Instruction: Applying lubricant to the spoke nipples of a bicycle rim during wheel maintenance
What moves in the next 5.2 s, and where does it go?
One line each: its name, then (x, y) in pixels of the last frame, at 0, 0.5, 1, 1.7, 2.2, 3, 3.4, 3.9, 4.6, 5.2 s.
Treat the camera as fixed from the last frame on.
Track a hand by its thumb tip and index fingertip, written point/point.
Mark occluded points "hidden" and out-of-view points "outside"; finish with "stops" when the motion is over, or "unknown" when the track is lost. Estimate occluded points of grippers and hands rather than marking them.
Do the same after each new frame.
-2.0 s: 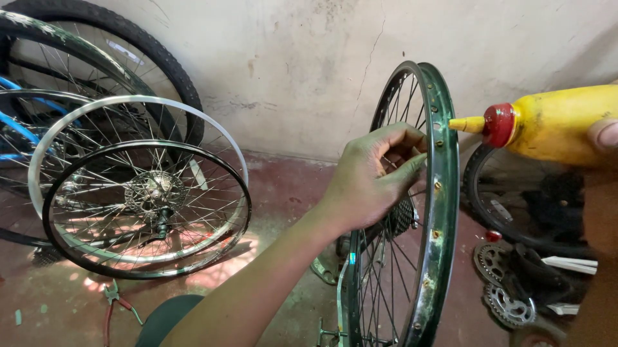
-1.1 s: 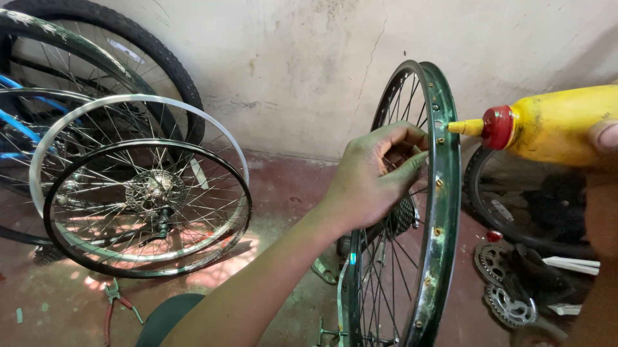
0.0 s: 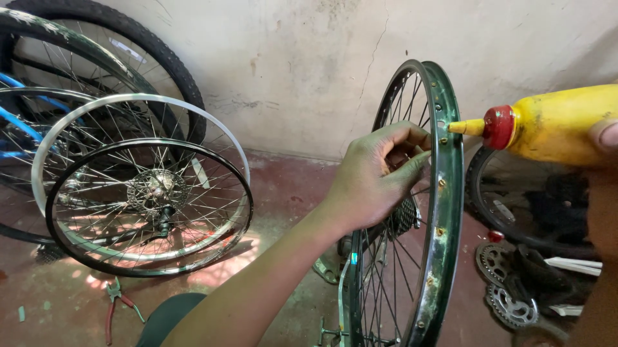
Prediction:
left hand: (432, 164)/(439, 150) (434, 164)/(439, 150) (432, 161)/(439, 150) (436, 176)/(436, 171) (432, 162)/(439, 155) (433, 161)/(441, 152) (434, 161)/(442, 152) (432, 161)/(441, 153) (428, 158)/(426, 148) (428, 160)/(433, 150)
right hand: (607, 136)/(577, 113) (606, 136)/(569, 112) (608, 132)/(576, 111) (613, 139)/(581, 129) (605, 134)/(580, 110) (609, 138)/(553, 116) (608, 136)/(589, 111) (609, 135)/(591, 110) (615, 130)/(567, 138) (616, 134)/(596, 109)

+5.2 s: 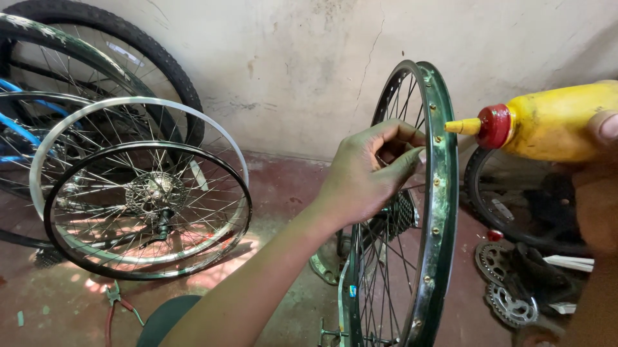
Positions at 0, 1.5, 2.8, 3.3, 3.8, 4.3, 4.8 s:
left hand: (422, 158)/(428, 149) (423, 163)/(429, 149) (423, 163)/(431, 148) (426, 156)/(416, 153) (420, 155)/(425, 152) (415, 169)/(431, 166) (415, 171)/(426, 168)
right hand: (606, 132)/(587, 107) (602, 130)/(583, 107) (597, 128)/(565, 109) (600, 125)/(580, 109) (602, 128)/(570, 117) (603, 128)/(582, 112) (596, 124)/(580, 103)

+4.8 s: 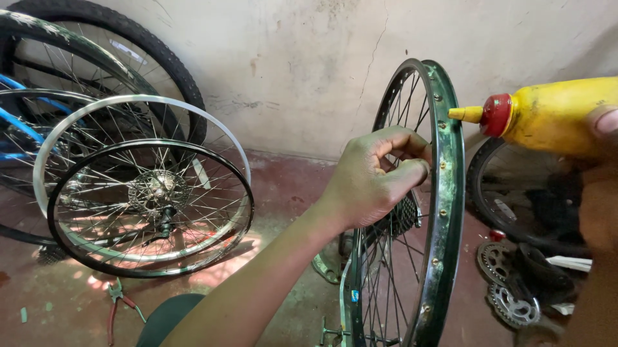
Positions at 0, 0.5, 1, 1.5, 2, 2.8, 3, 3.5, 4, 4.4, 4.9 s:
left hand: (418, 170)/(430, 167) (421, 168)/(432, 167) (426, 179)/(435, 171) (429, 159)/(435, 147) (429, 159)/(436, 148) (430, 160)/(433, 147) (426, 156)/(415, 155) (422, 170)/(435, 157) (426, 162)/(434, 157) stops
right hand: (602, 122)/(584, 102) (606, 123)/(582, 100) (612, 125)/(593, 114) (611, 126)/(581, 125) (608, 127)/(586, 114) (608, 126)/(591, 107) (609, 123)/(589, 108) (607, 125)/(574, 112) (606, 124)/(564, 113) (610, 128)/(581, 126) (605, 129)/(586, 122)

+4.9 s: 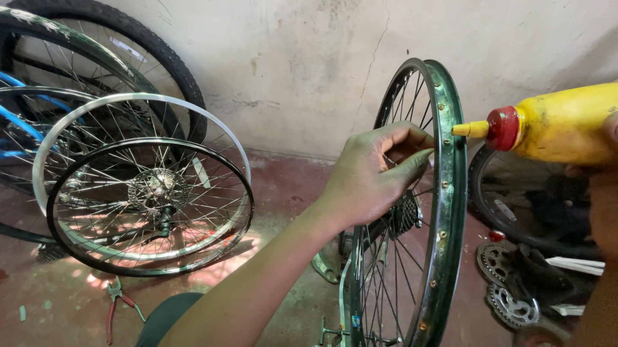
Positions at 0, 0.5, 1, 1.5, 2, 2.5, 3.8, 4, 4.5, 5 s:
left hand: (429, 161)/(436, 157) (429, 162)/(436, 153) (428, 159)/(423, 162) (429, 165)/(435, 155) (427, 162)/(436, 158) (430, 162)/(439, 159) stops
right hand: (610, 130)/(591, 122) (611, 127)/(579, 119) (611, 121)/(585, 111) (611, 120)/(563, 125) (611, 121)/(579, 114) (613, 122)/(573, 123) (612, 122)/(567, 122) (613, 121)/(575, 117) (613, 123)/(583, 117) (611, 125)/(577, 120)

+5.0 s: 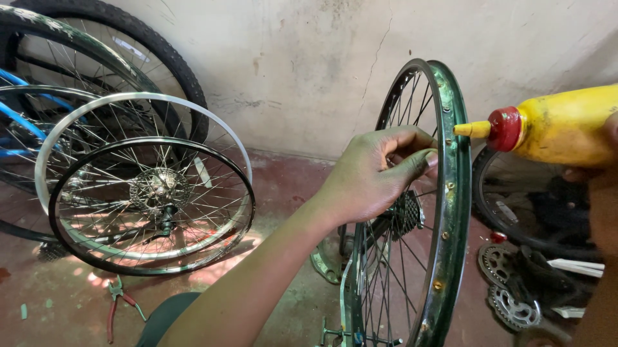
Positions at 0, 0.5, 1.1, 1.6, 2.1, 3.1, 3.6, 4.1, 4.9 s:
left hand: (434, 163)/(442, 160) (434, 164)/(441, 160) (433, 162)/(441, 160) (432, 164)/(441, 162) (436, 163)/(444, 161) (428, 159)/(427, 162) (431, 169)/(438, 166) (429, 168)/(436, 159) (429, 168)/(436, 161)
right hand: (612, 126)/(578, 121) (616, 125)/(588, 117) (617, 127)/(575, 127) (614, 125)/(583, 117) (617, 122)/(562, 138) (616, 129)/(581, 124) (612, 126)/(568, 127) (615, 126)/(590, 118) outside/(587, 129)

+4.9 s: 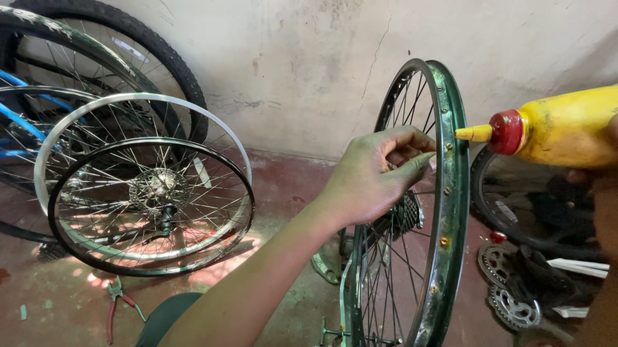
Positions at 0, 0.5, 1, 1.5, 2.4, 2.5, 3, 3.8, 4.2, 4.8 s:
left hand: (428, 167)/(435, 159) (429, 167)/(436, 159) (428, 167)/(437, 159) (427, 166)/(436, 158) (417, 176)/(431, 168) (417, 174)/(433, 167) (419, 168)/(433, 166) stops
right hand: outside/(586, 128) (616, 133)/(590, 132) (617, 133)/(584, 132) (613, 132)/(591, 132) (615, 131)/(573, 128) (615, 127)/(569, 130) (614, 127)/(575, 126) (615, 128)/(584, 120) (610, 130)/(575, 128) (616, 123)/(566, 127)

